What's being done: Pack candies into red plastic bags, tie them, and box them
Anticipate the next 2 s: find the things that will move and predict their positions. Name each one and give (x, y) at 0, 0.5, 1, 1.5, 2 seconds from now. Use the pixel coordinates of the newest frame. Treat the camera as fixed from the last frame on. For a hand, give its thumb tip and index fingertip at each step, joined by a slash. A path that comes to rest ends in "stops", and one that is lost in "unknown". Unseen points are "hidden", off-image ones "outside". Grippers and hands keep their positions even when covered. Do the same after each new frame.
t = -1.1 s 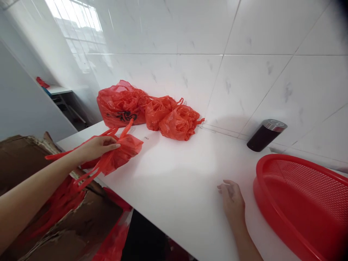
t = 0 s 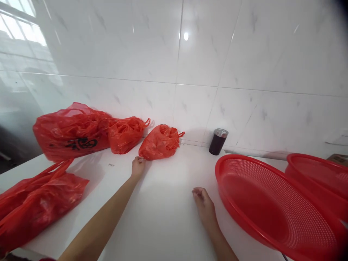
dark thermos body: (217, 144) (217, 144) (215, 145) (199, 162) (173, 231)
silver thermos lid: (221, 133) (221, 133) (218, 132) (205, 145) (181, 218)
left hand: (145, 157)/(143, 156) (158, 169)/(156, 165) (158, 167)/(156, 165) (172, 175)/(165, 164) (185, 253)/(171, 205)
right hand: (196, 192)/(195, 190) (212, 151)/(217, 145) (214, 135)/(223, 130) (200, 154)/(205, 140) (172, 241)/(175, 195)

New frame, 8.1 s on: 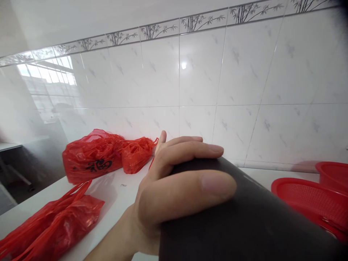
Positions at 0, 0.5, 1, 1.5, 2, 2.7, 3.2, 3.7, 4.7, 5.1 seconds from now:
dark thermos body: (234, 221) (227, 235) outside outside outside outside (192, 260) (202, 260) (201, 198) (218, 164)
silver thermos lid: hidden hidden (261, 236) outside outside (196, 237) (201, 237) (216, 250) (206, 177) (220, 152)
left hand: (228, 196)/(241, 192) (199, 224)/(211, 195) outside/(198, 233) outside/(197, 242) outside/(199, 243) outside/(196, 232) outside/(197, 230) outside/(202, 229) (204, 214)/(188, 189) (194, 207)/(194, 198)

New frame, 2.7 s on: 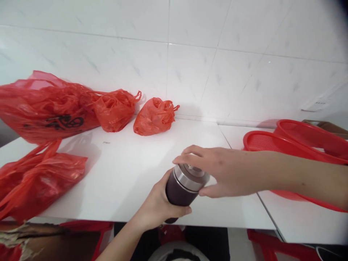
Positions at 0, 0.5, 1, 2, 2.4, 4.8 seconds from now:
dark thermos body: (179, 191) (181, 189) (189, 187) (189, 148) (204, 122) (207, 118)
silver thermos lid: (191, 174) (194, 173) (207, 180) (196, 130) (209, 109) (211, 107)
left hand: (191, 210)/(185, 171) (191, 209)/(185, 169) (197, 208)/(190, 168) (190, 158)/(177, 142) (180, 155)/(180, 149) (207, 167)/(212, 167)
right hand: (196, 196)/(178, 163) (191, 188)/(192, 165) (191, 174)/(191, 160) (193, 140)/(194, 124) (203, 112)/(213, 105) unknown

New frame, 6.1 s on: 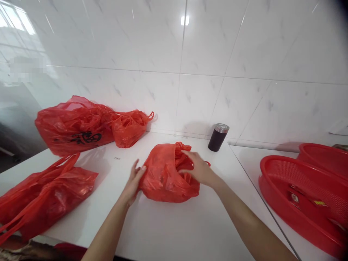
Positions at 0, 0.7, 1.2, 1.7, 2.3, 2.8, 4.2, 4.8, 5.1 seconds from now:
red bag stuffed with bags: (167, 174) (162, 153) (159, 140) stops
red plastic bag with handles: hidden hidden (219, 179) (215, 197) (177, 194) (193, 195) (189, 204) outside outside
red plastic colander: (306, 199) (306, 199) (306, 199) (306, 199) (306, 199) (306, 199) (306, 199) (334, 210) (289, 201)
right hand: (181, 170)/(181, 155) (207, 156)/(207, 145) (228, 169)/(229, 162) (222, 192)/(221, 183) (226, 193)/(221, 190) (227, 184)/(227, 182) (220, 234)/(195, 211) (287, 210)/(286, 202) (267, 177)/(264, 166)

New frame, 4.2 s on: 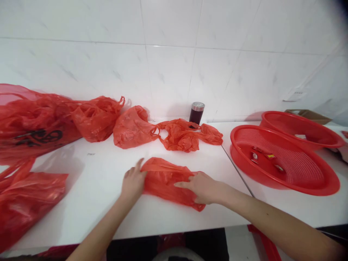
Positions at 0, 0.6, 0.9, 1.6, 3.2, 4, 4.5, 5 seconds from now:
red plastic bag with handles: (170, 181) (194, 219) (204, 225) (193, 222) (194, 203) (181, 214) (182, 212) (183, 219)
red plastic colander: (280, 159) (276, 158) (247, 159) (241, 158) (242, 160) (240, 164) (252, 140) (291, 125)
handful of wrapped candies: (266, 158) (266, 158) (266, 158) (234, 161) (187, 202) (183, 205) (182, 207) (185, 213)
left hand: (143, 177)/(150, 176) (147, 207)/(166, 189) (156, 204)/(174, 188) (153, 203)/(163, 189) (156, 195)/(155, 172) (146, 192)/(146, 188) (139, 195)/(142, 190) (136, 204)/(131, 212)
right hand: (196, 197)/(174, 185) (247, 166)/(247, 160) (232, 144)/(232, 136) (239, 182)/(228, 159) (240, 179)/(239, 178) (222, 204)/(218, 180) (234, 149)/(228, 141) unknown

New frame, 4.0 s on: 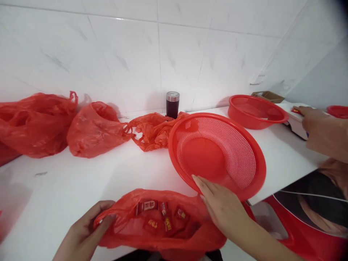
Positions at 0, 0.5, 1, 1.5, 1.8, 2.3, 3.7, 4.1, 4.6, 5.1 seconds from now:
red plastic bag with handles: (162, 223) (164, 220) (163, 232) (109, 238) (119, 216) (104, 214) (127, 195) (135, 187) (141, 179) (141, 179)
red plastic colander: (216, 157) (226, 128) (258, 109) stops
handful of wrapped candies: (163, 215) (162, 217) (163, 228) hidden hidden hidden hidden hidden hidden hidden
left hand: (115, 213)/(118, 205) (108, 218)/(113, 208) (98, 237)/(94, 246) unknown
right hand: (204, 199)/(197, 177) (211, 140)/(205, 132) unknown

